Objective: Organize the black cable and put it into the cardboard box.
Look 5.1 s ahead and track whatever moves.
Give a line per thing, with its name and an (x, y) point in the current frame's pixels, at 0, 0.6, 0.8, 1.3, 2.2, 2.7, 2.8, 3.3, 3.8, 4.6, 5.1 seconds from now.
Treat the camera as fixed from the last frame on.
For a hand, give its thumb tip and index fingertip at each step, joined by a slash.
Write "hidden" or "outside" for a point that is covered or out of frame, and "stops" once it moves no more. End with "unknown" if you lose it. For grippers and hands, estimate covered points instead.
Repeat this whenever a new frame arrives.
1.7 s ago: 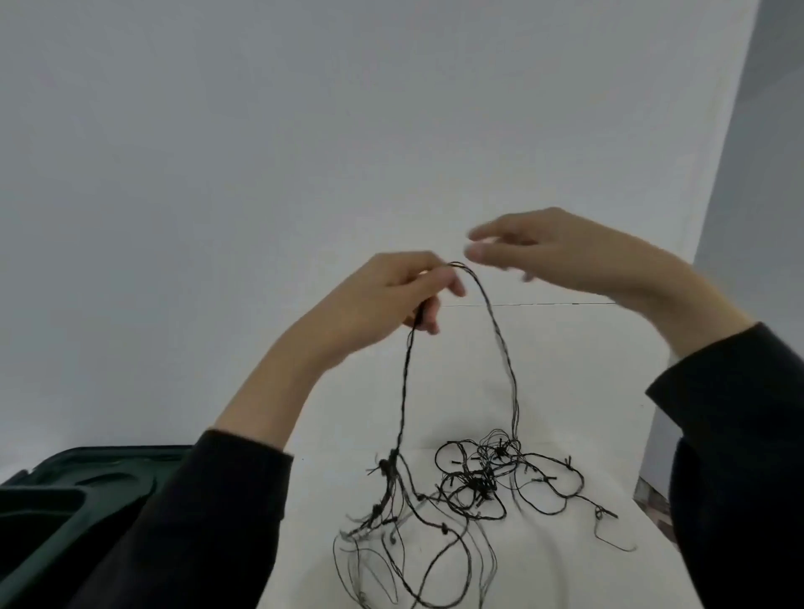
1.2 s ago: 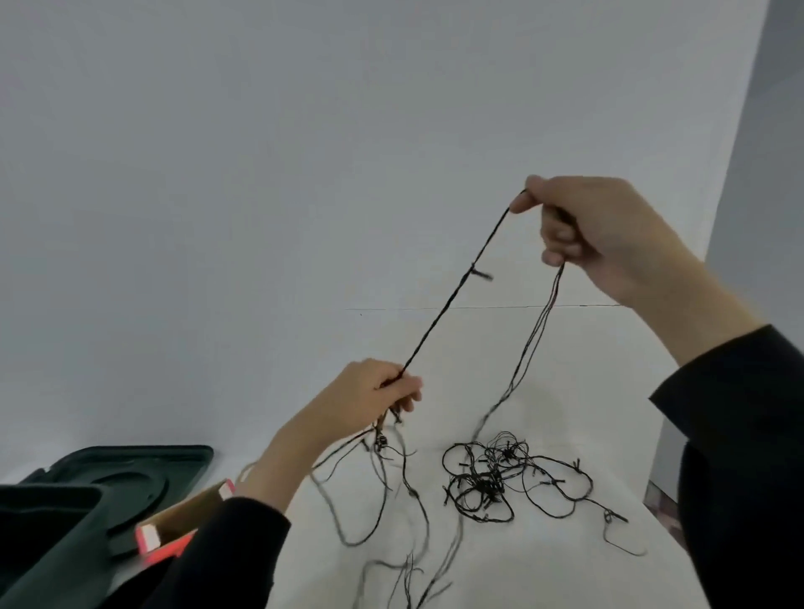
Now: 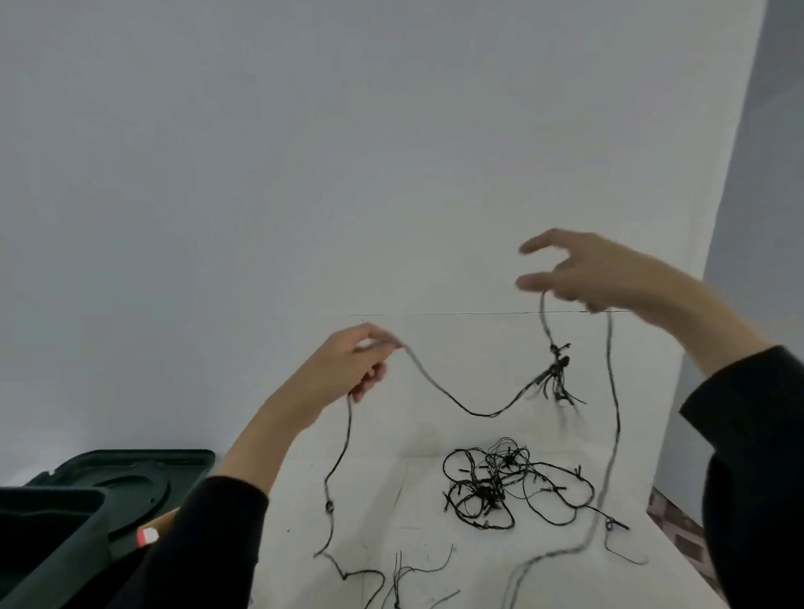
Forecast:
thin black cable: (502, 408) (523, 279) (521, 296) (457, 418) (542, 395) (552, 403) (557, 401) (562, 395) (491, 390) (473, 403) (342, 361)
left hand: (394, 343)/(403, 352) (383, 372)/(385, 379) (349, 364)/(355, 378) (462, 306)/(456, 330) (395, 317)/(402, 337) (397, 324)/(402, 347) (427, 306)/(431, 326) (390, 331)/(401, 353) (409, 332)/(420, 354) (410, 287)/(419, 295) (292, 273)/(295, 273)
right hand: (514, 283)/(515, 262) (552, 251)/(552, 279) (588, 253)/(587, 279) (453, 333)/(460, 356) (530, 307)/(530, 295) (537, 295)/(541, 297) (491, 330)/(484, 299) (530, 299)/(534, 301) (503, 292)/(515, 320) (485, 319)/(457, 292) (551, 361)/(542, 372)

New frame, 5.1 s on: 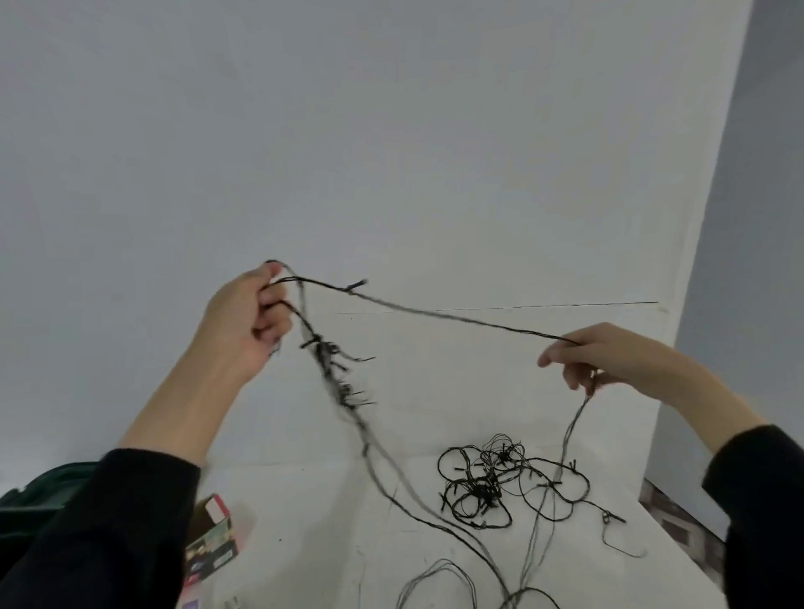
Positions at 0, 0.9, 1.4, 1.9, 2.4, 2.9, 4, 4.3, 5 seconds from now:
thin black cable: (333, 364) (349, 416) (409, 414) (333, 411) (324, 429) (347, 457) (420, 481) (430, 424) (426, 348)
left hand: (276, 271)/(279, 271) (285, 283)/(293, 281) (419, 292)/(429, 314) (278, 289)/(294, 290) (231, 317)/(246, 313) (319, 330)/(331, 346) (432, 340)/(417, 367) (434, 244)/(427, 270) (334, 352)/(323, 330)
right hand: (550, 358)/(541, 369) (501, 345)/(502, 363) (433, 297)/(431, 326) (515, 343)/(520, 365) (548, 390)/(558, 401) (498, 275)/(488, 282) (478, 380)/(482, 396) (410, 348)/(393, 335) (417, 247)/(419, 271)

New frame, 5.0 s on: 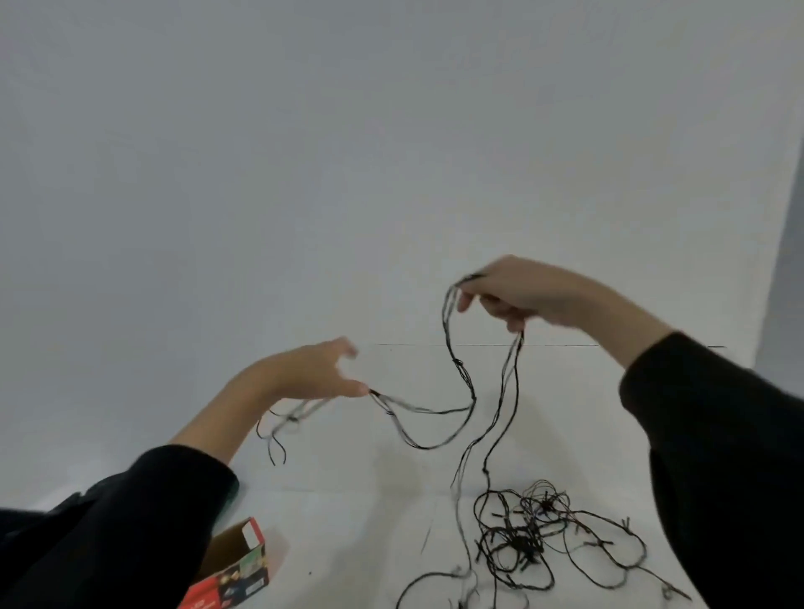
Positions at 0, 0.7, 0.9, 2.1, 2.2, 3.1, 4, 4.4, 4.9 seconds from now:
thin black cable: (467, 389) (423, 202) (437, 186) (451, 298) (455, 309) (482, 293) (461, 346) (465, 342) (415, 340)
left hand: (375, 388)/(364, 364) (351, 265)/(368, 277) (379, 274)/(398, 289) (455, 371)/(472, 375) (446, 378)/(456, 398) (329, 473)/(338, 472) (447, 290)/(461, 294) (475, 346)/(486, 352) (419, 354)/(421, 376)
right hand: (461, 287)/(462, 311) (511, 170)/(492, 170) (495, 117)/(472, 122) (499, 89)/(478, 95) (538, 94)/(514, 101) (588, 103)/(563, 112) (467, 130)/(438, 143) (467, 148)/(462, 160) (545, 161)/(550, 171)

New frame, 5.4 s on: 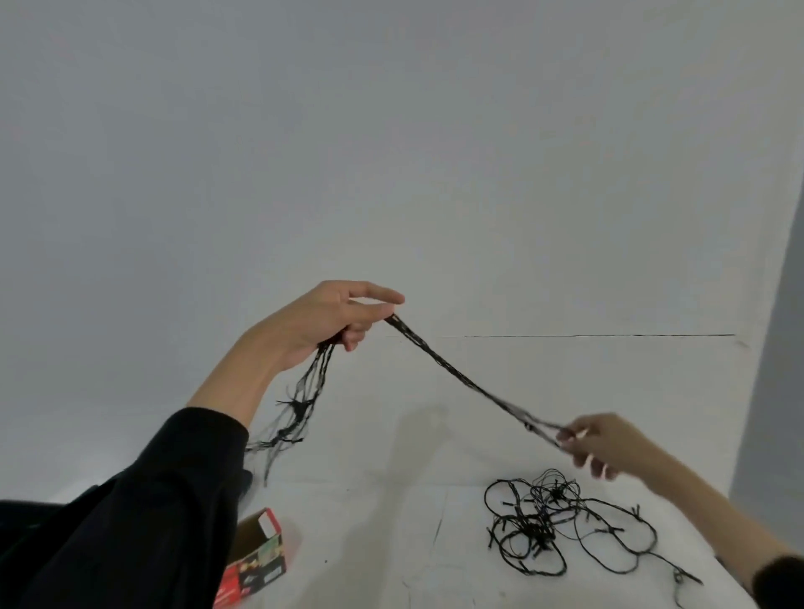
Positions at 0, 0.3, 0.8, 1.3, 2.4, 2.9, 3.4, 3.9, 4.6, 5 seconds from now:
thin black cable: (389, 320) (425, 451) (459, 429) (439, 441) (429, 461) (399, 440) (400, 418) (182, 572) (243, 575) (435, 576)
small red cardboard box: (250, 560) (250, 560) (250, 560) (250, 560) (250, 560) (250, 560) (250, 560) (250, 560) (314, 555) outside
left hand: (395, 310)/(407, 305) (437, 325)/(454, 322) (415, 294)/(421, 269) (340, 429)/(348, 421) (472, 462)/(481, 471) (428, 460)/(423, 484) (387, 384)/(410, 405) (159, 509)/(166, 537) (230, 511)/(229, 551) (463, 546)/(460, 588)
right hand: (569, 454)/(563, 449) (480, 442)/(468, 385) (413, 417)/(403, 448) (459, 436)/(485, 459) (422, 418)/(431, 434) (438, 420)/(429, 418) (419, 429)/(399, 426) (291, 539)/(280, 536) (389, 608)/(382, 597) outside

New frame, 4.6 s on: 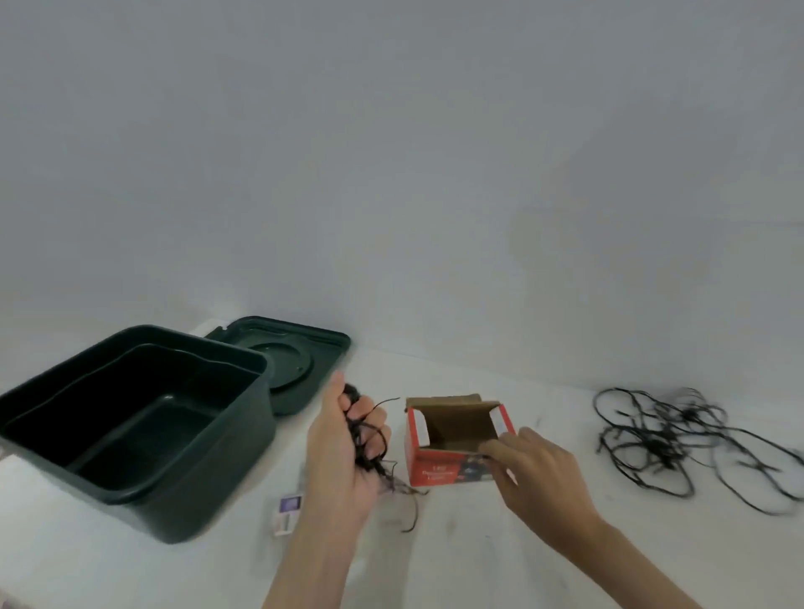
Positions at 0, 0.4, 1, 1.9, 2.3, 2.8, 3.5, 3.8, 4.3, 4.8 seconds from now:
thin black cable: (364, 439) (609, 496) (589, 564) (529, 562) (554, 544) (461, 417) (462, 427) stops
black string-light cable: (672, 439) (672, 439) (672, 439) (672, 439) (672, 439) (672, 439) (709, 445) (675, 444) outside (758, 310)
small red cardboard box: (457, 443) (583, 571) (586, 579) (565, 591) (560, 559) (457, 432) (501, 455) stops
left hand: (341, 370)/(342, 408) (602, 455)/(593, 495) (538, 551)/(547, 581) (555, 606)/(556, 484) (546, 574)/(538, 496) (434, 429)/(447, 390) (615, 513)/(634, 446) (727, 237)/(736, 250) outside (512, 24)/(523, 11)
right hand: (492, 487)/(488, 476) outside (605, 608)/(576, 596) (523, 554)/(520, 557) (553, 503)/(533, 502) (608, 491)/(604, 461) (618, 493)/(591, 488) outside/(769, 239) outside outside

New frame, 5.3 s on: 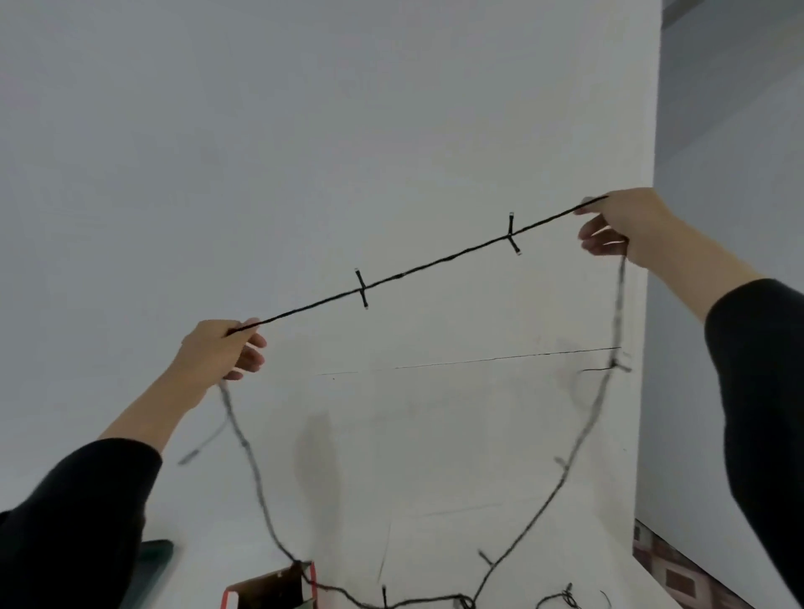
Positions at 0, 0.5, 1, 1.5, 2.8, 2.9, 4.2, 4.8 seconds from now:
black string-light cable: (433, 264) (424, 366) (482, 291) (413, 365) (464, 349) (454, 325) (463, 325) (483, 355)
left hand: (260, 319)/(267, 348) (394, 194)/(380, 223) (331, 291)/(330, 300) (419, 188)/(424, 212) (410, 235)/(406, 237) (399, 303)/(406, 312) (374, 240)/(384, 256) (385, 249)/(393, 251)
right hand: (584, 206)/(573, 212) (403, 246)/(397, 243) (551, 140)/(550, 147) (410, 235)/(414, 234) (453, 171)/(455, 189) (504, 142)/(503, 151) (456, 186)/(456, 202) (456, 244)/(464, 254)

